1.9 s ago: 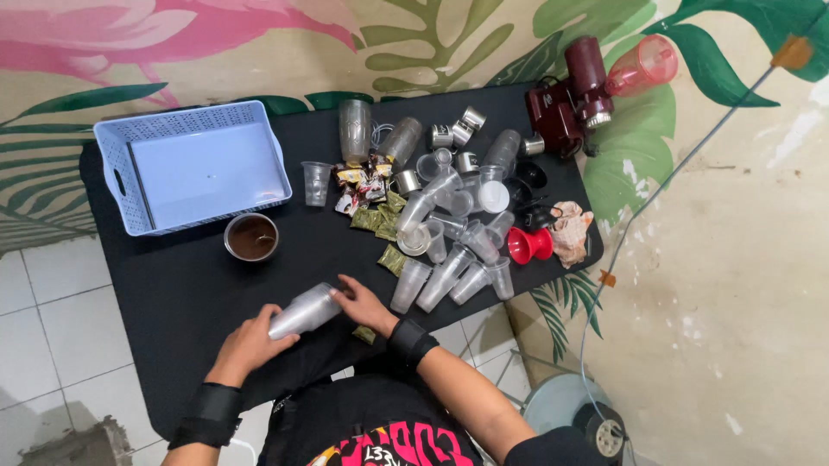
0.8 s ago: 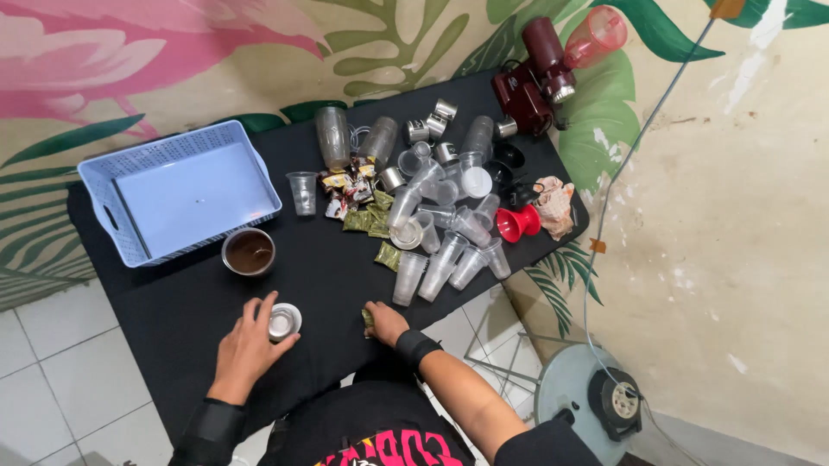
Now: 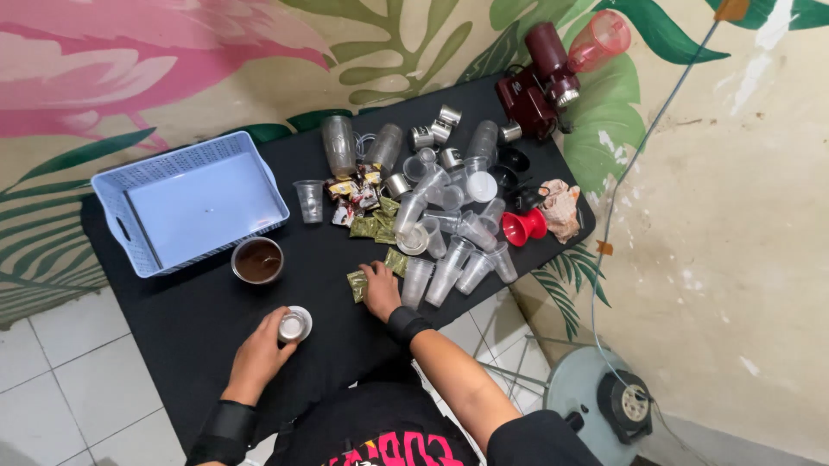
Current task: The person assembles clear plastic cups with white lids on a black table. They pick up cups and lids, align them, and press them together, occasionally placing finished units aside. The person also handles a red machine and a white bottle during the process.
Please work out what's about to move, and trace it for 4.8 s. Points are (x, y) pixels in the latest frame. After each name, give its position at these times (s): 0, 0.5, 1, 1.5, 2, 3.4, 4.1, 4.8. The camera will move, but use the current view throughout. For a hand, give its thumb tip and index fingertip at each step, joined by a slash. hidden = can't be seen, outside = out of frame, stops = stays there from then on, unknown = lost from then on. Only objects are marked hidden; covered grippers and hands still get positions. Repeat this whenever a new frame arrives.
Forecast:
tall stack of clear plastic cups: (293, 325) (307, 324) (325, 320) (343, 307) (349, 304) (371, 295) (400, 272) (415, 271)
clear plastic cup: (444, 220) (444, 220) (444, 220) (444, 220) (444, 220) (448, 223) (461, 222) (445, 240)
left hand: (296, 343)/(287, 310) (315, 342)/(300, 306) (329, 330)/(315, 304) (345, 320)/(329, 296) (346, 314)/(321, 295) (355, 327)/(322, 298) (382, 303)/(366, 276) (395, 301)/(382, 275)
right hand: (368, 287)/(362, 264) (414, 261)/(416, 269) (425, 269)/(425, 270) (480, 265)/(488, 247) (482, 264)/(492, 241) (446, 236)/(453, 227) (461, 230)/(455, 226) (444, 252)/(437, 250)

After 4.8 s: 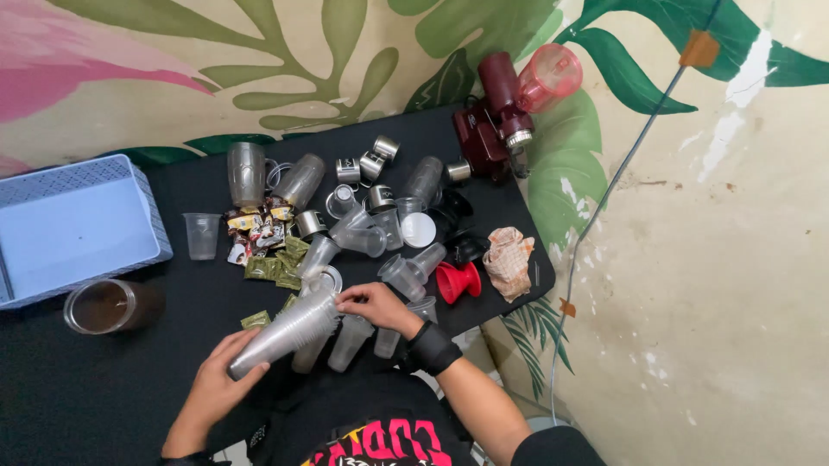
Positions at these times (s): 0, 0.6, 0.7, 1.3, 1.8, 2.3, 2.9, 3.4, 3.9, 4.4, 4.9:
tall stack of clear plastic cups: (278, 337) (282, 347) (286, 351) (281, 363) (259, 372) (223, 360) (198, 372) (182, 370) stops
clear plastic cup: (317, 302) (307, 328) (304, 333) hidden hidden hidden hidden hidden hidden hidden hidden
clear plastic cup: (335, 297) (335, 297) (335, 297) (335, 297) (322, 299) (339, 294) (318, 320) (262, 354) (148, 439) (122, 457) (98, 455)
clear plastic cup: hidden hidden hidden hidden hidden (341, 283) (327, 305) (279, 332) (176, 410) (141, 426) (224, 340)
left hand: (265, 365)/(260, 331) (270, 374)/(265, 337) (272, 383)/(269, 342) (303, 387)/(286, 330) (273, 395)/(251, 349) (247, 380)/(211, 343) (227, 388)/(159, 358) (216, 398)/(146, 355) (192, 437)/(184, 401) outside/(155, 439) (124, 465)/(118, 437)
right hand: (340, 308)/(336, 303) (328, 332)/(324, 325) (324, 339)/(320, 331) (296, 380)/(294, 370) (324, 319)/(313, 289) (342, 297)/(339, 288) (340, 310)/(339, 303) (295, 342)/(293, 331) (188, 439)/(178, 424) outside/(165, 446) (226, 376)/(213, 361)

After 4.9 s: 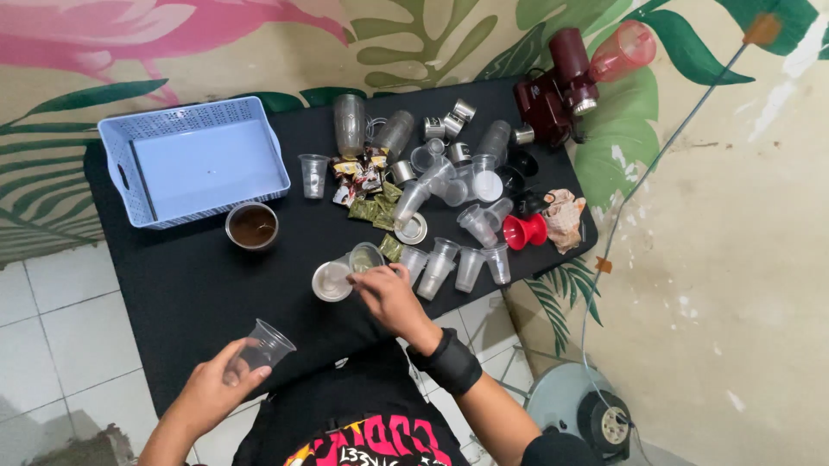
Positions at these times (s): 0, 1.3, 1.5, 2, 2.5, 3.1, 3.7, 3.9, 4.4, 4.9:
tall stack of clear plastic cups: (332, 281) (312, 286) (314, 285) (329, 282) (329, 282) (312, 288) (307, 284) (322, 277) (338, 300) (333, 298)
clear plastic cup: (259, 352) (260, 348) (262, 347) (286, 346) (353, 285) hidden hidden hidden hidden hidden
left hand: (272, 366)/(254, 347) (271, 365)/(255, 341) (271, 365)/(255, 337) (290, 369)/(277, 330) (304, 343)/(289, 277) (312, 303)/(315, 263) (311, 304)/(306, 265) (312, 304)/(305, 262) (329, 326)/(322, 285) (319, 329)/(314, 281)
right hand: (361, 293)/(350, 280) (303, 289)/(303, 263) (291, 295)/(300, 255) (312, 368)/(292, 305) (348, 305)/(353, 259) (300, 302)/(308, 263) (305, 303)/(302, 260) (315, 294)/(325, 251) (354, 284)/(354, 267) (360, 290)/(361, 260)

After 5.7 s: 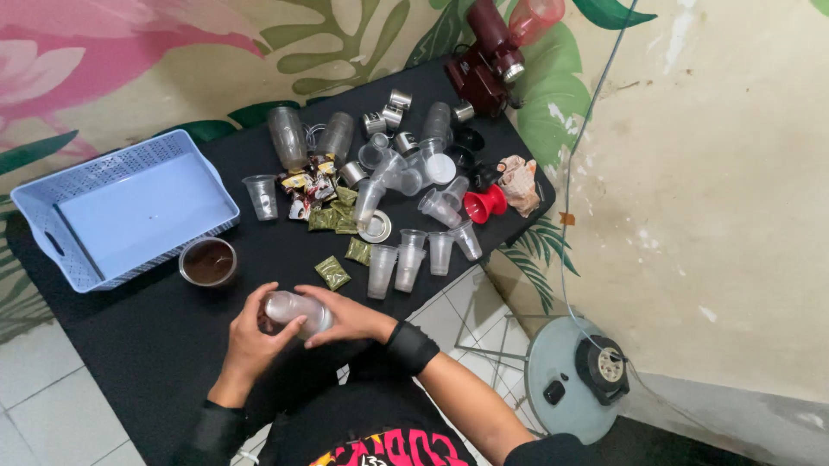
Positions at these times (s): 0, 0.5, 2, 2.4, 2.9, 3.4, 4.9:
tall stack of clear plastic cups: (297, 313) (336, 290) (453, 102) (465, 72) (447, 68) (421, 73) (429, 72)
left hand: (301, 320)/(274, 283) (339, 314)/(319, 273) (435, 139)/(422, 117) (440, 105)/(430, 82) (443, 96)/(431, 66) (420, 102)/(404, 77) (421, 156)/(415, 148)
right hand: (310, 347)/(296, 289) (334, 318)/(334, 277) (445, 122)/(449, 101) (451, 89)/(466, 67) (436, 83)/(447, 61) (413, 84)/(422, 65) (429, 148)/(422, 123)

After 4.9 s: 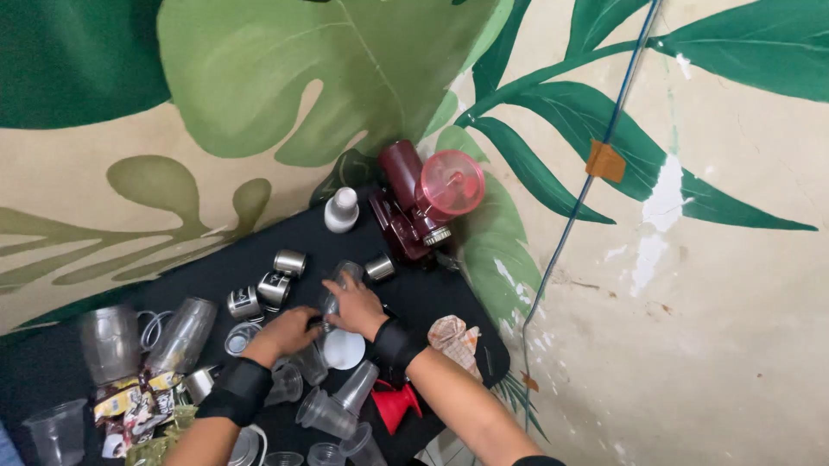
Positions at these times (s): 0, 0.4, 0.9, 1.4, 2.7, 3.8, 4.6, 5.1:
clear plastic cup: (310, 361) (312, 364) (307, 369) (253, 445) stops
left hand: (319, 328)/(318, 308) (314, 363)/(312, 339) (301, 388)/(298, 364) outside/(219, 456) outside outside outside outside
right hand: (328, 320)/(325, 281) (322, 330)/(321, 295) (309, 347)/(302, 313) (332, 426)/(329, 398) outside outside outside outside

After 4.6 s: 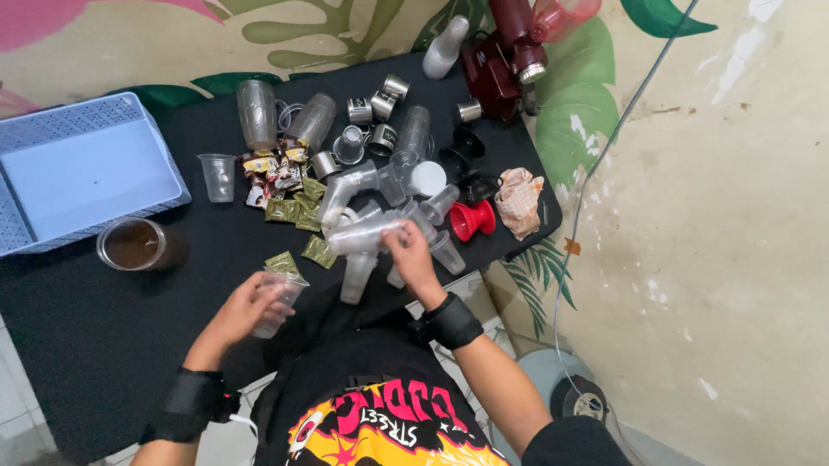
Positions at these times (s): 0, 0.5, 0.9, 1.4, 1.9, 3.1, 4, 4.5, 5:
short stack of clear plastic cups: (275, 304) (310, 286) (309, 287) (296, 285) (310, 287) (296, 304) (299, 310) (310, 303) (302, 300)
nested clear plastic cups: (364, 234) (329, 267) (334, 267) (340, 254) (335, 262) hidden hidden hidden hidden
left hand: (282, 293)/(283, 285) (319, 311)/(300, 268) (319, 308)/(308, 261) (310, 302)/(296, 255) (321, 307)/(312, 255) (302, 328)/(299, 272) (305, 333)/(302, 276) (316, 327)/(311, 271) (316, 319)/(303, 268)
right hand: (385, 233)/(383, 229) (328, 294)/(334, 273) (343, 267)/(344, 266) (357, 255)/(365, 242) (349, 255)/(345, 256) (346, 250)/(349, 246) (363, 259)/(373, 249) (365, 253)/(367, 255) (307, 296)/(309, 294)

